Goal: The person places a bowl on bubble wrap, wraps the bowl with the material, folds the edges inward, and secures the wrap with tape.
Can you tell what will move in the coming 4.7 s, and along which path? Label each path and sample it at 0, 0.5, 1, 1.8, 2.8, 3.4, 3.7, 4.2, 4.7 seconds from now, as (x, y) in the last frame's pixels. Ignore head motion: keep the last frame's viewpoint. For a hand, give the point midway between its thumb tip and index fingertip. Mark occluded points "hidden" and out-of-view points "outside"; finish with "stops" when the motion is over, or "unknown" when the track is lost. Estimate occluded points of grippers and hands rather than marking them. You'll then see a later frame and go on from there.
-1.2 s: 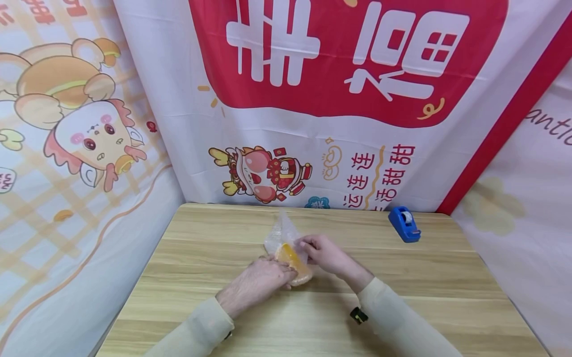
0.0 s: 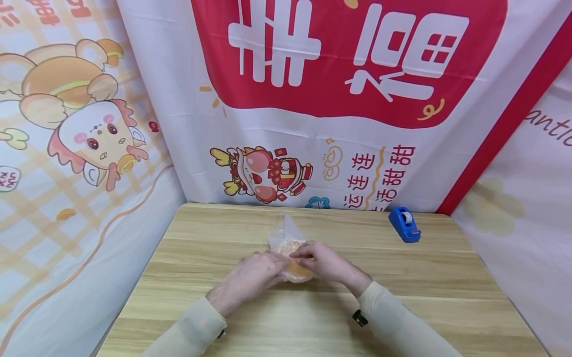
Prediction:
small yellow bowl: (295, 261) (296, 257) (298, 252) (300, 250) stops
left hand: (286, 271) (280, 267) (281, 271) (290, 265) (255, 243) (239, 245) (242, 242) (247, 240) (262, 245)
right hand: (289, 260) (287, 271) (298, 268) (303, 266) (305, 263) stops

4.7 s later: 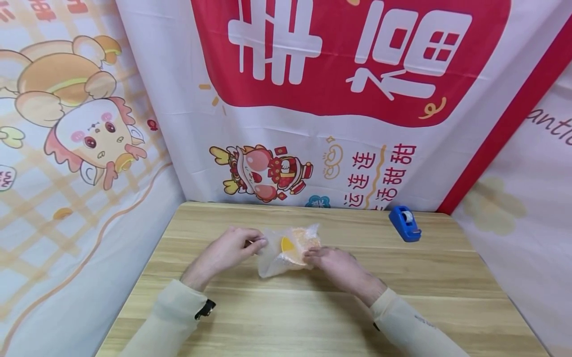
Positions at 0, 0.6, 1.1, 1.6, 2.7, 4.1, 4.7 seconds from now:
small yellow bowl: (300, 246) (298, 250) (296, 252) (295, 254) (289, 259) stops
bubble wrap sheet: (288, 250) (290, 254) (290, 256) (289, 258) stops
left hand: (262, 244) (281, 253) (287, 249) (286, 259) (282, 250) (284, 247) (276, 264)
right hand: (306, 261) (304, 262) (303, 263) (302, 265) (299, 268) stops

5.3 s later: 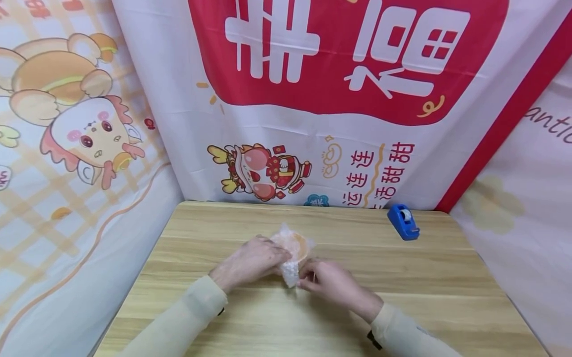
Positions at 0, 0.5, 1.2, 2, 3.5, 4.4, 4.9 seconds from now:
right hand: (295, 282) (300, 280) (310, 257) (313, 246) (410, 227) stops

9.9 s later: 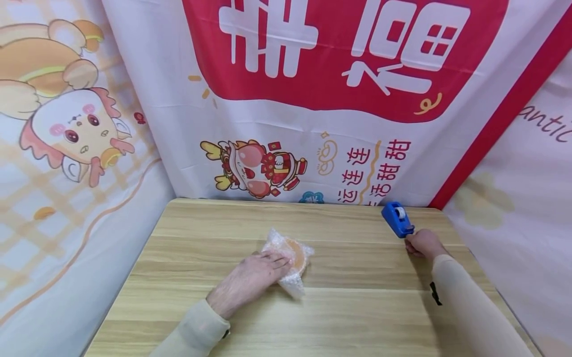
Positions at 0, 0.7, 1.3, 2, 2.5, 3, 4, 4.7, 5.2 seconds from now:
strip of clear tape: hidden (402, 240) (375, 237) (352, 241) (351, 242) (346, 241) (310, 245) (301, 248) (297, 251)

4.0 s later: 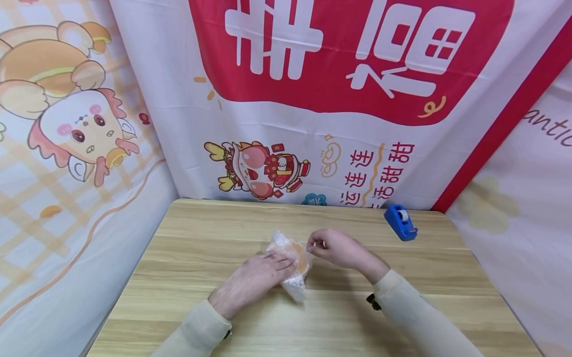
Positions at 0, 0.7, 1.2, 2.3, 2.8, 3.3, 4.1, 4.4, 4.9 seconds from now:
strip of clear tape: (313, 247) (304, 250) (299, 252) hidden hidden hidden hidden hidden hidden
left hand: (282, 267) (283, 274) (288, 277) (287, 276) (286, 276) (287, 278) (272, 252) stops
right hand: (305, 251) (297, 256) (294, 257) (288, 259) (291, 254) (289, 247) (288, 253) stops

